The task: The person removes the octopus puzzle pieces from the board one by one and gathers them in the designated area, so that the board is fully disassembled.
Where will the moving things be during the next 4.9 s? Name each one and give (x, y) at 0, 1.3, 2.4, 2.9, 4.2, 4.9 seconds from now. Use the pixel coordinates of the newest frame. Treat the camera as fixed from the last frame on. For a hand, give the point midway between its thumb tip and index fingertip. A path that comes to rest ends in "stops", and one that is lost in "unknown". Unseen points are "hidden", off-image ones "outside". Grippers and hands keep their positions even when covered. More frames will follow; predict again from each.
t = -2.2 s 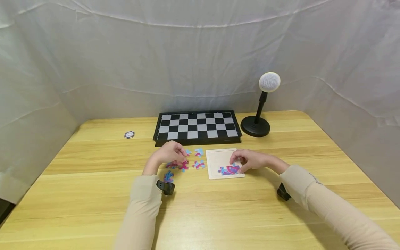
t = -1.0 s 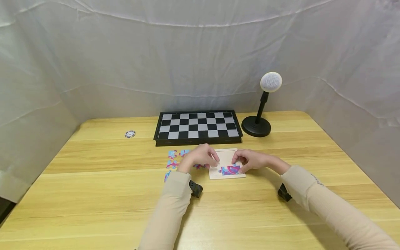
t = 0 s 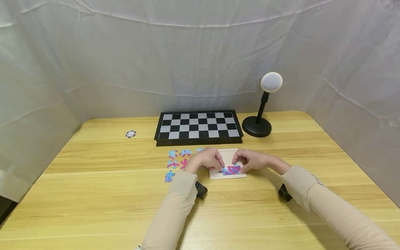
blue, pink and purple edge puzzle piece: (227, 170) (228, 170) (212, 168) (200, 169) (184, 178) (182, 179)
left hand: (223, 169) (225, 166) (209, 164) (198, 165) (182, 173) (184, 169)

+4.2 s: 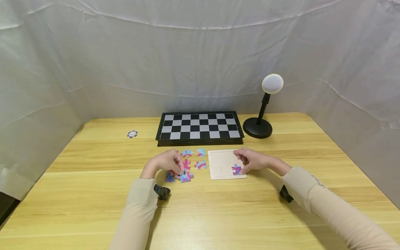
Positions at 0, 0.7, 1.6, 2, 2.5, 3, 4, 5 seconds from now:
left hand: (183, 173) (185, 169) (204, 166) (215, 165) (227, 166) (232, 167) (235, 165) (236, 164)

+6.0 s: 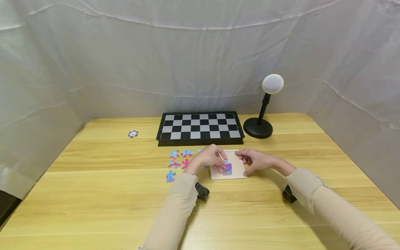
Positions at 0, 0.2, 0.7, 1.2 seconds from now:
purple and blue corner puzzle piece: (227, 169) (222, 168) (210, 169) hidden
left hand: (226, 162) (221, 162) (208, 164) unknown

